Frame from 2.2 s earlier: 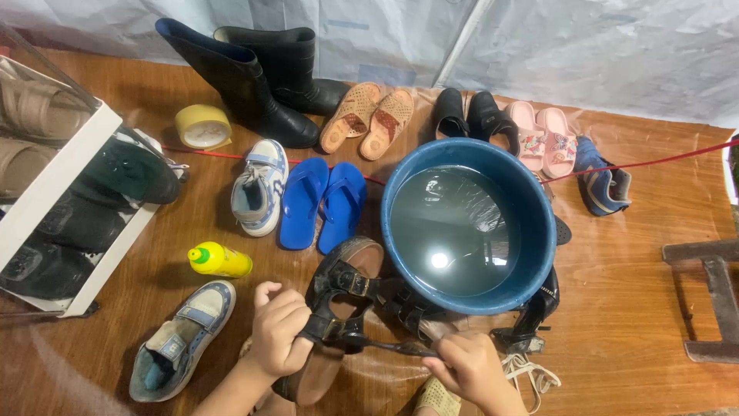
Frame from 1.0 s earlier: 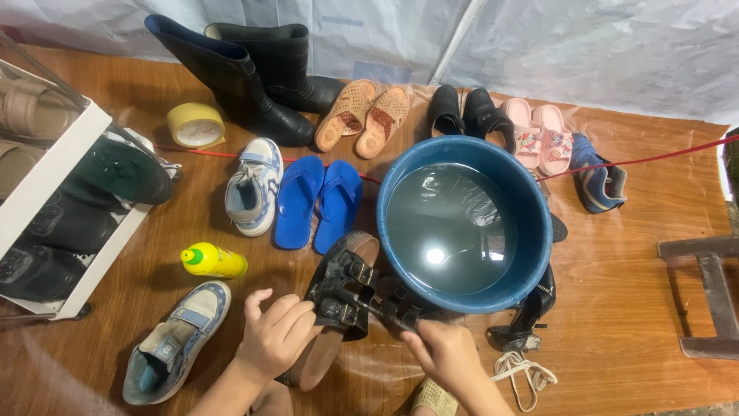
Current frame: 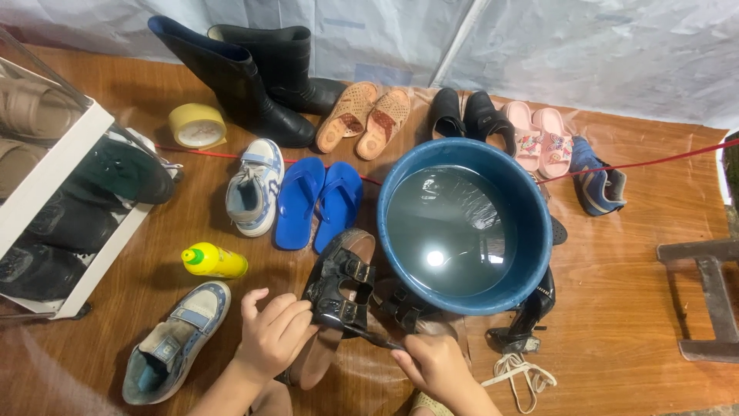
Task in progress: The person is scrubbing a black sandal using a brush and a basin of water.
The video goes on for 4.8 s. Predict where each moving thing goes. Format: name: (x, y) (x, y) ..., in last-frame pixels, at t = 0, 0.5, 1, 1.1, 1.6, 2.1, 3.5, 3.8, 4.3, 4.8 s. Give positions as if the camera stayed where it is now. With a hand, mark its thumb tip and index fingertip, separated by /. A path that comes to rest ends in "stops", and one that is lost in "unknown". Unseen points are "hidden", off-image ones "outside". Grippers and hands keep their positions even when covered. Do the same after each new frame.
black buckled sandal: (335, 305) (333, 306) (334, 308) (336, 308) (343, 319) (343, 322) (347, 331) (351, 329) (345, 324) (342, 326)
black toothbrush: (383, 340) (386, 316) (385, 313) (379, 319) (391, 325) (402, 315) (399, 325) (414, 306) (453, 273) (453, 277)
left hand: (314, 318)/(312, 315) (315, 317)/(314, 316) (316, 317)/(315, 318) (316, 317)/(313, 319) (324, 322)/(323, 325) (325, 322)/(324, 327) (333, 338)/(345, 339) (339, 344)/(347, 342) (329, 330)/(336, 330) (325, 333)/(334, 332)
right hand: (396, 351)/(412, 363) (409, 338)/(416, 353) (405, 333)/(415, 348) (402, 338)/(416, 354) (413, 342)/(428, 355) (419, 332)/(434, 351) (416, 337)/(434, 345) (429, 322)/(448, 337) (456, 274)/(459, 285) (454, 275)/(459, 289)

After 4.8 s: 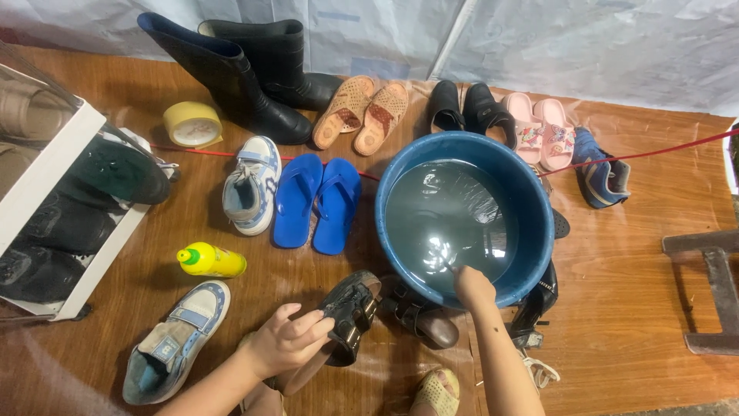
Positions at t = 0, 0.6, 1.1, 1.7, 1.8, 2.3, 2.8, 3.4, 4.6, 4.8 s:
black toothbrush: (453, 272) (453, 278) (399, 322) (392, 329) (396, 314) (396, 316) (392, 321) (409, 318) (411, 315) (414, 307)
right hand: (454, 270)/(460, 284) (460, 284)/(458, 300) (419, 337)/(419, 325) (414, 344)/(412, 332) (418, 334)/(419, 320) (418, 334)/(416, 323) (411, 343)/(411, 329) (428, 337)/(425, 323) (442, 335)/(438, 324) (443, 328)/(438, 317)

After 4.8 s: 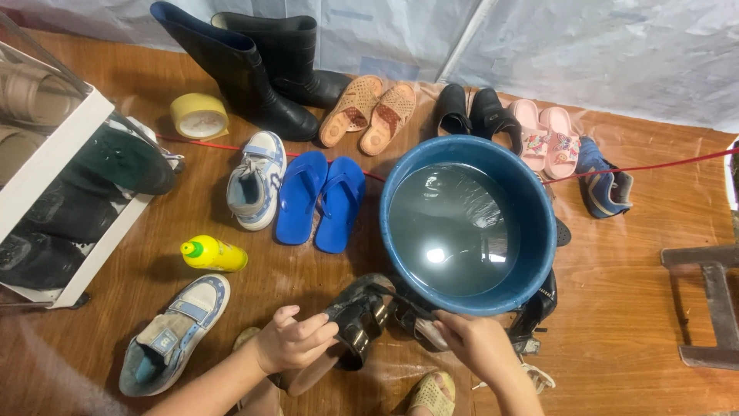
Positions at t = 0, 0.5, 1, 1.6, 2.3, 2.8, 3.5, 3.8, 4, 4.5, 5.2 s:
black buckled sandal: (350, 327) (351, 323) (350, 321) (359, 324) (369, 309) (398, 301) (405, 313) (404, 322) (400, 323) (398, 326) (393, 327)
black toothbrush: (416, 307) (414, 306) (425, 299) (346, 314) (360, 319) (329, 318) (346, 302) (341, 316) (343, 312) (336, 319) (331, 313)
left hand: (334, 335)/(336, 335) (336, 335)/(339, 337) (336, 329)/(340, 331) (354, 327)/(350, 328) (358, 322)/(359, 325) (355, 330)/(332, 326) (330, 283)/(333, 314) (330, 299)/(321, 325) (333, 294)/(329, 317) (329, 303)/(325, 323) (306, 328)/(333, 316)
right hand: (444, 329)/(439, 318) (440, 326)/(437, 317) (448, 325)/(445, 310) (379, 356)/(364, 303) (384, 334)/(384, 311) (423, 318)/(421, 310) (444, 316)/(442, 316) (441, 320)/(438, 319) (432, 321)/(431, 323) stops

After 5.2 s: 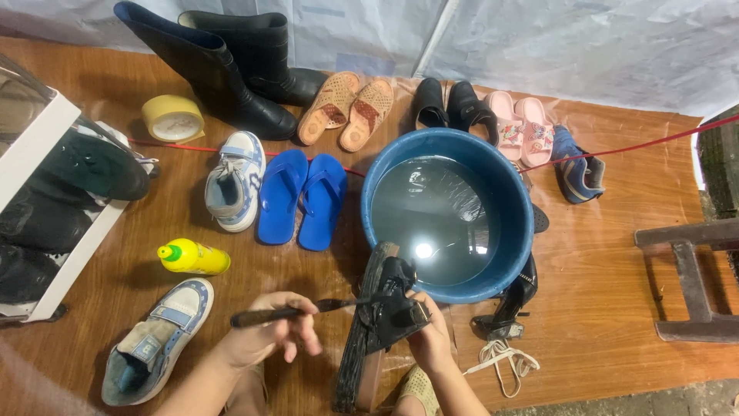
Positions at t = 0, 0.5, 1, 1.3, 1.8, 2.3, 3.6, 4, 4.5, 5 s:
black buckled sandal: (376, 319) (378, 319) (374, 314) (377, 311) (380, 311) (376, 310) (381, 319) (385, 319) (390, 326) (392, 328)
black toothbrush: (312, 307) (330, 323) (338, 330) (353, 332) (352, 337) (358, 334) (327, 319) (323, 305) (327, 333) (325, 321)
left hand: (286, 324)/(315, 311) (292, 342)/(314, 325) (312, 334)/(318, 351) (327, 339)/(329, 358) (327, 342)/(329, 362) (333, 337)/(334, 357) (301, 324)/(307, 342) (300, 314)/(309, 330) (303, 335)/(309, 351) (301, 325)/(307, 340)
right hand: (412, 310)/(409, 313) (415, 311)/(412, 313) (409, 311)/(406, 313) (413, 305)/(409, 311) (413, 302)/(407, 304) (407, 308)/(404, 311) (418, 310)/(413, 313) (417, 309)/(413, 313) (420, 315)/(414, 319) (418, 324)/(413, 330)

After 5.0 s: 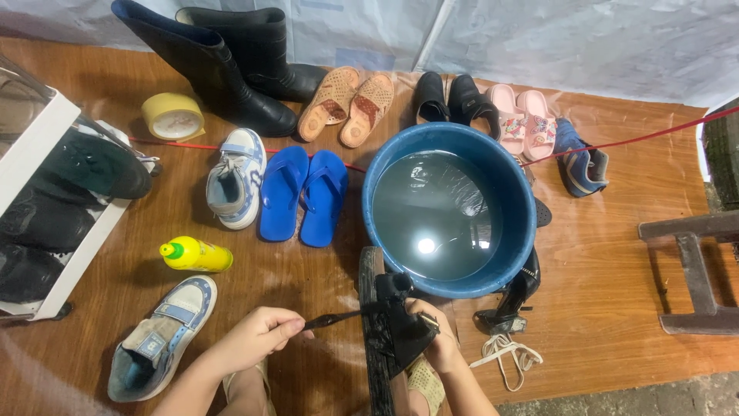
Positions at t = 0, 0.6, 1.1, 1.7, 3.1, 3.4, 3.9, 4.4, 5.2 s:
black buckled sandal: (393, 327) (399, 324) (405, 313) (402, 327) (411, 309) (416, 308) (410, 300) (418, 279) (416, 282)
black toothbrush: (326, 320) (320, 307) (333, 349) (322, 308) (337, 323) (341, 354) (344, 325) (353, 340) (344, 319)
left hand: (301, 325)/(308, 340) (295, 312)/(305, 330) (308, 348)/(311, 366) (297, 316)/(309, 331) (314, 327)/(320, 344) (320, 352)/(321, 371) (322, 326)/(326, 345) (332, 341)/(334, 361) (320, 326)/(328, 336)
right hand: (418, 323)/(414, 328) (434, 313)/(421, 317) (439, 306)/(426, 305) (435, 309)/(424, 320) (442, 291)/(428, 297) (446, 289)/(431, 295) (447, 294)/(427, 296) (450, 265)/(435, 271) (456, 267)/(438, 266)

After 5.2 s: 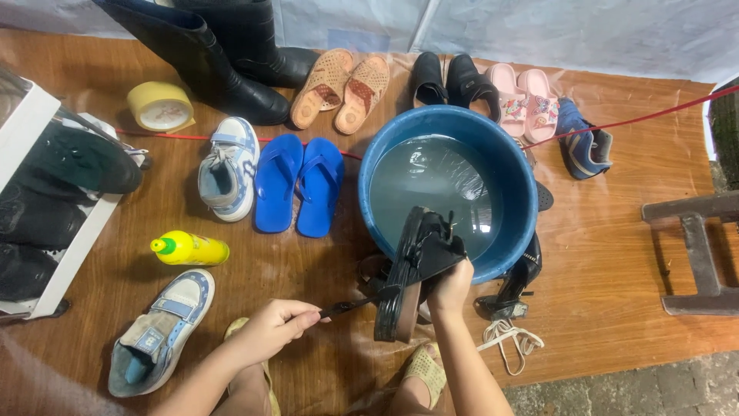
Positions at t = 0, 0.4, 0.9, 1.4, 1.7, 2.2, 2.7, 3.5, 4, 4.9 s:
black buckled sandal: (415, 269) (421, 273) (419, 270) (420, 248) (413, 257) (413, 266) (408, 270) (411, 266) (404, 268) (403, 263)
black toothbrush: (342, 307) (345, 329) (341, 338) (335, 338) (329, 304) (329, 305) (328, 315) (326, 332) (327, 299) (327, 291)
left hand: (317, 315)/(326, 325) (320, 334)/(326, 345) (315, 342)/(316, 348) (308, 344)/(315, 341) (301, 316)/(309, 309) (303, 318)/(308, 309) (302, 326)/(307, 331) (299, 342)/(302, 345) (300, 316)/(304, 304) (304, 309)/(308, 304)
right hand: (455, 254)/(437, 253) (451, 254)/(435, 256) (452, 248)/(438, 248) (460, 250)/(453, 247) (458, 255)/(448, 252) (457, 258)/(450, 260) (453, 259)/(452, 266) (451, 257)/(454, 267) (445, 262)/(444, 269) (448, 257)/(443, 260)

